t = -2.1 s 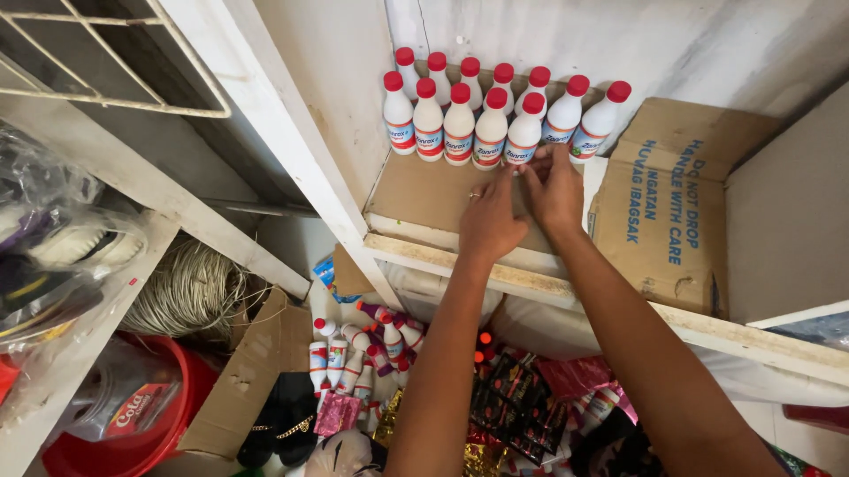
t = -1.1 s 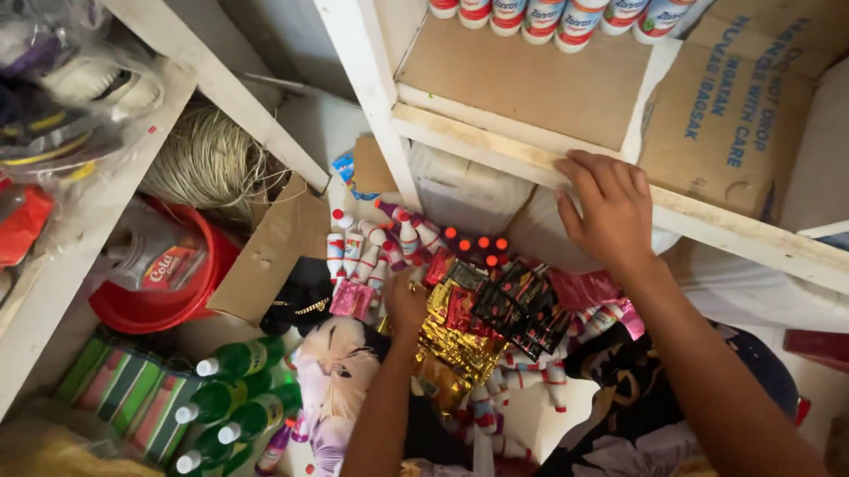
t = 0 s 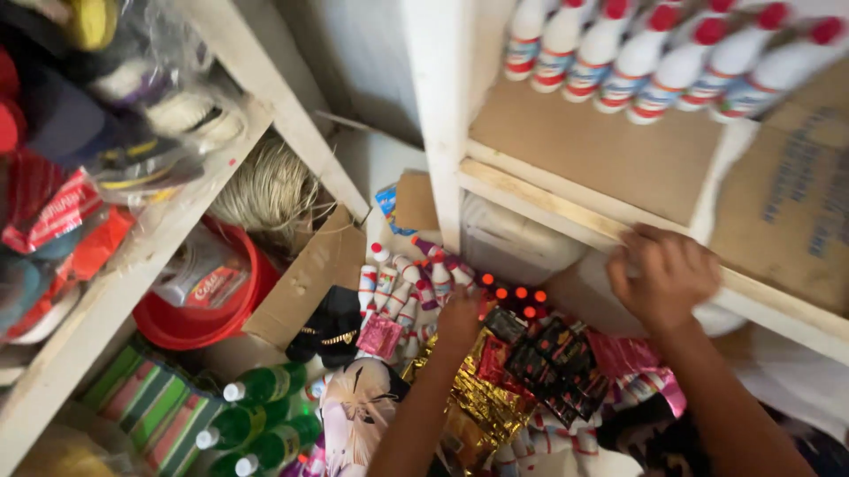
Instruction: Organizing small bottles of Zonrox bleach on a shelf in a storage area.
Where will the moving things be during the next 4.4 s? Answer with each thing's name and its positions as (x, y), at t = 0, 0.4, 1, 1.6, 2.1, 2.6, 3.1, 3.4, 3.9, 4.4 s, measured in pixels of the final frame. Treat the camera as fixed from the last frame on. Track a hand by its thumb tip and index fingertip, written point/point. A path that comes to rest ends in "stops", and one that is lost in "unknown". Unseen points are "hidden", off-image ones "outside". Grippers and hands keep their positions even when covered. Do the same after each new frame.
small white Zonrox bottle with red cap: hidden (636, 299) (691, 161) (703, 108) (707, 83) (707, 88) (702, 91) stops
left hand: (475, 310)/(478, 291) (615, 272)/(621, 242) (688, 190)/(672, 135) (656, 172)/(663, 125) (659, 193)/(676, 132) (667, 198)/(671, 134) (665, 199)/(666, 135) (660, 192)/(657, 136) (676, 178)/(652, 145) (681, 177)/(654, 148)
right hand: (627, 243)/(634, 237) (646, 295)/(633, 261) (658, 204)/(716, 158) (679, 147)/(722, 107) (678, 136)/(711, 103) (674, 137)/(714, 110) (671, 139)/(708, 113) (685, 144)/(718, 114) (668, 168)/(690, 140) (670, 170)/(696, 144)

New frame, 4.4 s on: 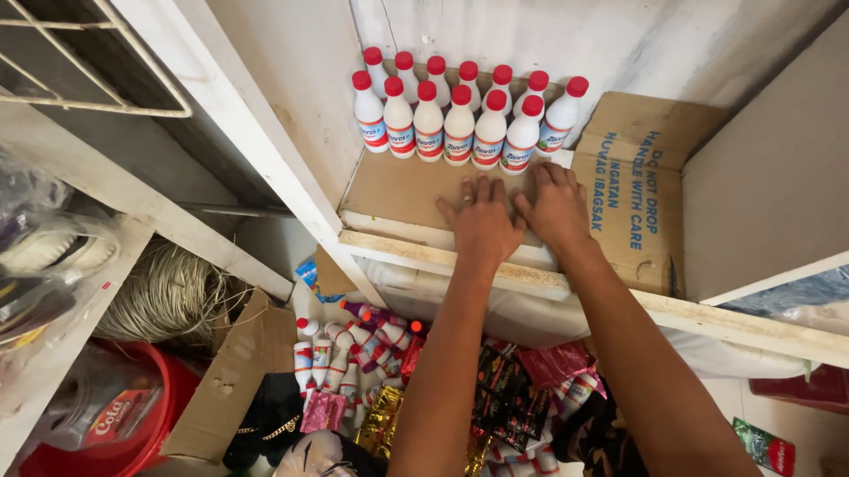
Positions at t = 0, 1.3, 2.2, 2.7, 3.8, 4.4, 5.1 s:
small white Zonrox bottle with red cap: hidden hidden hidden (388, 337) (539, 188) (553, 130) (550, 136)
left hand: (519, 202)/(498, 183) (374, 321)/(370, 298) (408, 350)/(399, 342) (389, 364)/(379, 336) (541, 241)/(530, 192) (539, 218)/(535, 176) (538, 218)/(527, 172)
right hand: (518, 197)/(533, 171) (490, 280)/(486, 255) (436, 399)/(419, 376) (428, 386)/(405, 351) (542, 236)/(561, 202) (538, 171)/(561, 134) (541, 171)/(568, 125)

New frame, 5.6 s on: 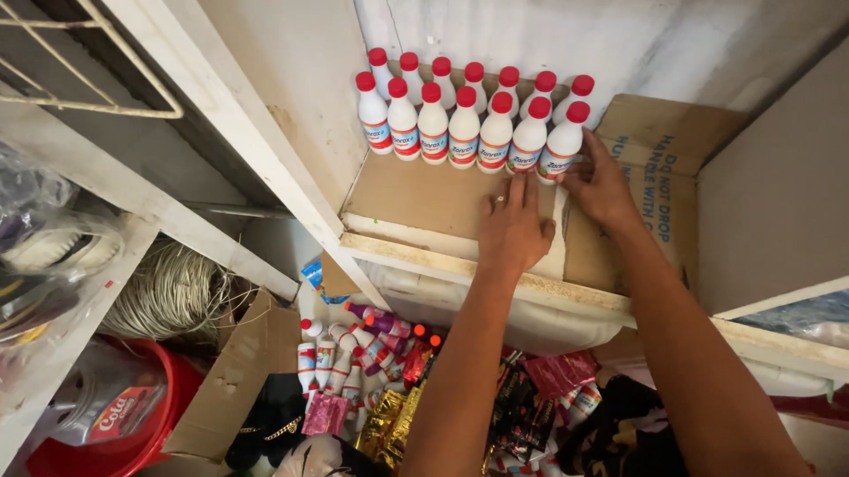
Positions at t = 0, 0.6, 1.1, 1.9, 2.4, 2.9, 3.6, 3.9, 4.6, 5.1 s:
small white Zonrox bottle with red cap: hidden hidden hidden hidden hidden hidden hidden (390, 363) (419, 179) (378, 148)
left hand: (551, 225)/(532, 175) (546, 222)/(530, 173) (546, 222)/(530, 173) (405, 415)/(404, 386) (390, 420)/(374, 402) (399, 408)/(396, 417) (388, 390)/(386, 376) (363, 356)/(361, 353) (387, 269)/(371, 232) (386, 224)/(370, 192)
right hand: (555, 181)/(581, 127) (548, 178)/(582, 126) (551, 178)/(568, 129) (578, 236)/(584, 188) (430, 438)/(411, 411) (414, 433)/(393, 400) (409, 431)/(392, 391) (394, 405)/(386, 364) (394, 238)/(408, 192) (373, 189)/(373, 150)

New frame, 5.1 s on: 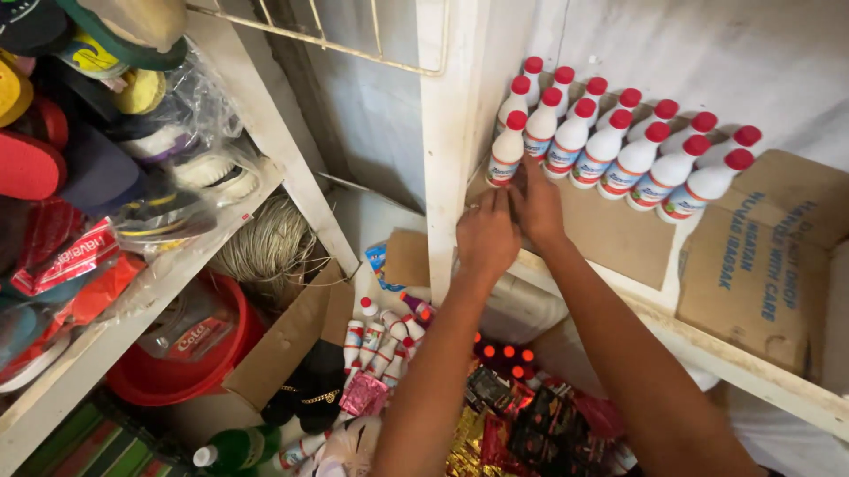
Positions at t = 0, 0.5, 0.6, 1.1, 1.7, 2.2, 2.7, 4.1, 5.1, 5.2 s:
small white Zonrox bottle with red cap: hidden hidden hidden hidden hidden hidden hidden (430, 363) (546, 177) (539, 166)
left hand: (510, 225)/(502, 191) (513, 222)/(508, 184) (515, 220)/(511, 184) (520, 213)/(505, 177) (519, 217)/(506, 181) (523, 214)/(510, 183) (438, 328)/(438, 299) (437, 365)/(417, 364) (515, 235)/(518, 197) (514, 234)/(513, 197)
right hand: (508, 189)/(522, 152) (520, 198)/(515, 168) (520, 197)/(515, 168) (531, 196)/(520, 162) (528, 197)/(511, 165) (529, 198)/(514, 164) (520, 300)/(509, 275) (475, 392)/(463, 351) (530, 200)/(554, 173) (527, 193)/(549, 165)

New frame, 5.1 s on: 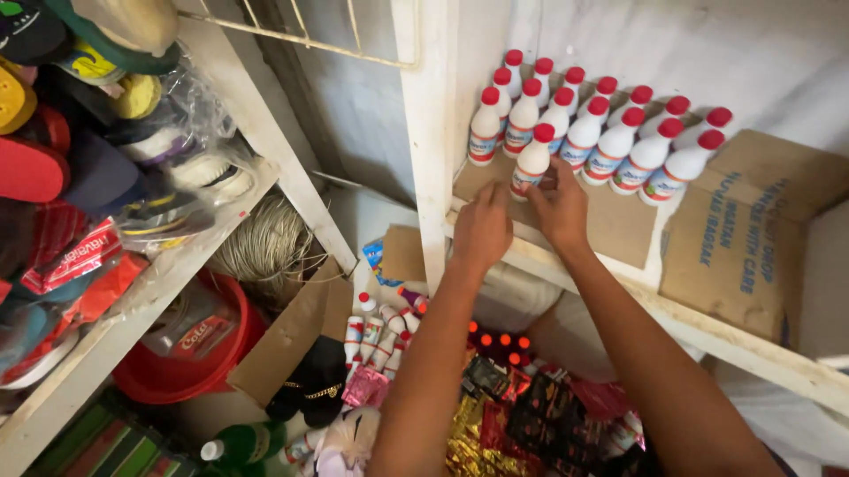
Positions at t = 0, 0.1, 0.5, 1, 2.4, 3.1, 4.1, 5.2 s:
small white Zonrox bottle with red cap: (532, 163) (525, 153) (516, 141) (516, 141) (509, 137) stops
small white Zonrox bottle with red cap: hidden hidden hidden hidden hidden hidden (525, 174) (546, 152)
left hand: (508, 221)/(509, 186) (507, 221)/(504, 186) (511, 224)/(508, 178) (514, 222)/(510, 179) (438, 386)/(433, 372) (434, 375)/(431, 363) (542, 189)/(508, 160) (527, 202)/(526, 179)
right hand: (519, 187)/(541, 160) (516, 180)/(535, 152) (515, 181)/(529, 162) (521, 180)/(527, 164) (490, 247)/(498, 231) (493, 247)/(498, 228) (516, 221)/(535, 182) (532, 185)/(551, 164)

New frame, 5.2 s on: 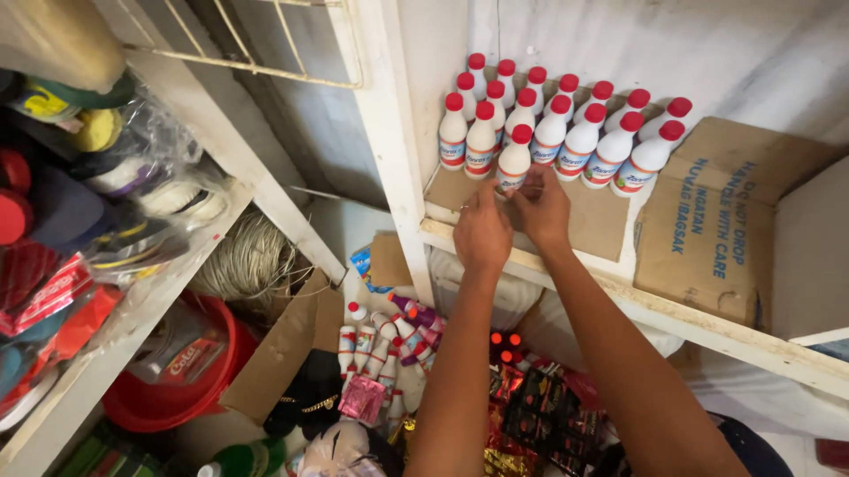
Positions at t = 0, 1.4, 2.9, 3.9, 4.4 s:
small white Zonrox bottle with red cap: hidden hidden hidden (540, 223) (539, 163)
left hand: (500, 213)/(496, 189) (484, 264)/(495, 230) (435, 368)/(428, 380) (520, 261)/(505, 217) (527, 234)/(525, 198)
right hand: (505, 193)/(523, 171) (499, 231)/(515, 209) (467, 401)/(456, 387) (527, 252)/(549, 217) (529, 195)/(548, 168)

